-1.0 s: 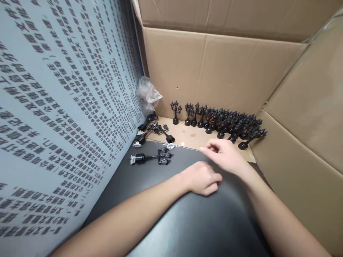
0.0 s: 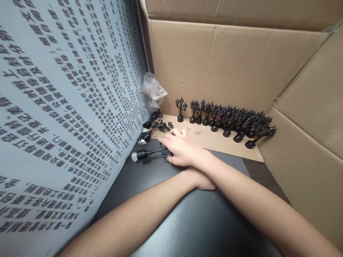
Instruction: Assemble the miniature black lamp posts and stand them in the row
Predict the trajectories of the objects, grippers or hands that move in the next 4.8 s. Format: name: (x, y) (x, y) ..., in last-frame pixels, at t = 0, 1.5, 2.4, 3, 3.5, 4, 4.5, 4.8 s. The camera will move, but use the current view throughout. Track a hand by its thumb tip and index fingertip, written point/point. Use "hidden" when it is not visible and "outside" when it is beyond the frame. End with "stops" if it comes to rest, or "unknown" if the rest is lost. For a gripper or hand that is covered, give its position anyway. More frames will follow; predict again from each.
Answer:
black miniature lamp post with wired white base cap: (152, 152) (210, 141) (222, 142) stops
right hand: (170, 156)/(160, 143) (216, 151)/(217, 136) (219, 147)/(217, 138) (219, 144)/(218, 138) (218, 145)/(218, 139) (221, 145)/(219, 140) (226, 145)/(221, 141) (224, 145)/(221, 141)

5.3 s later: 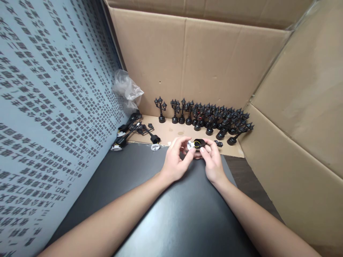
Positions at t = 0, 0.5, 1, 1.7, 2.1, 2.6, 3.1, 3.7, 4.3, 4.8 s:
left hand: (193, 151)/(191, 140) (192, 151)/(195, 145) (194, 151)/(192, 138) (193, 151)/(193, 139) (194, 151)/(195, 143) (193, 151)/(195, 140) (194, 153)/(199, 143) (193, 152)/(196, 144) (197, 158)/(202, 149) (198, 159)/(201, 150)

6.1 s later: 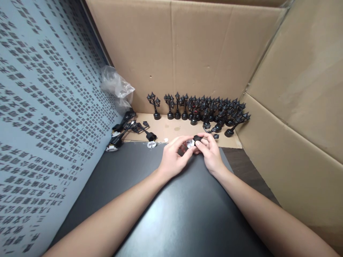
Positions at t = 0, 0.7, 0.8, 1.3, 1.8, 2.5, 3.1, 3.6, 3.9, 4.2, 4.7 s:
black miniature lamp post with wired white base cap: (199, 139) (196, 138) (196, 138) (195, 139) (195, 138) (191, 142) (195, 139) (191, 137) stops
left hand: (194, 148)/(194, 139) (191, 144)/(189, 137) (190, 144)/(188, 136) (189, 143)/(188, 134) (191, 144)/(187, 134) (199, 155)/(188, 145) (194, 146)/(194, 135) (189, 143)/(191, 135) (192, 147)/(193, 133) (192, 147)/(193, 134) (192, 144)/(194, 135)
right hand: (197, 141)/(199, 137) (195, 142)/(197, 137) (195, 141)/(197, 137) (195, 141)/(196, 138) (194, 141)/(195, 137) (194, 148)/(189, 141) (199, 144)/(193, 137) (194, 143)/(190, 136) stops

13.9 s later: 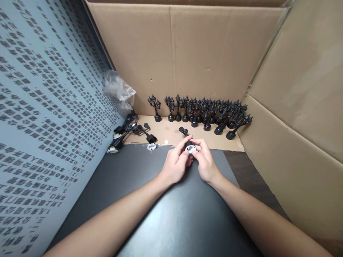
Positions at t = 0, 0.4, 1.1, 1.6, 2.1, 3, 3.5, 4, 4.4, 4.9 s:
left hand: (188, 150)/(191, 136) (186, 151)/(192, 137) (189, 149)/(192, 138) (187, 150)/(193, 138) (186, 153)/(193, 136) (189, 146)/(191, 136) (191, 145)/(195, 135) (189, 147)/(193, 135) (188, 148)/(193, 140) (188, 149)/(194, 145)

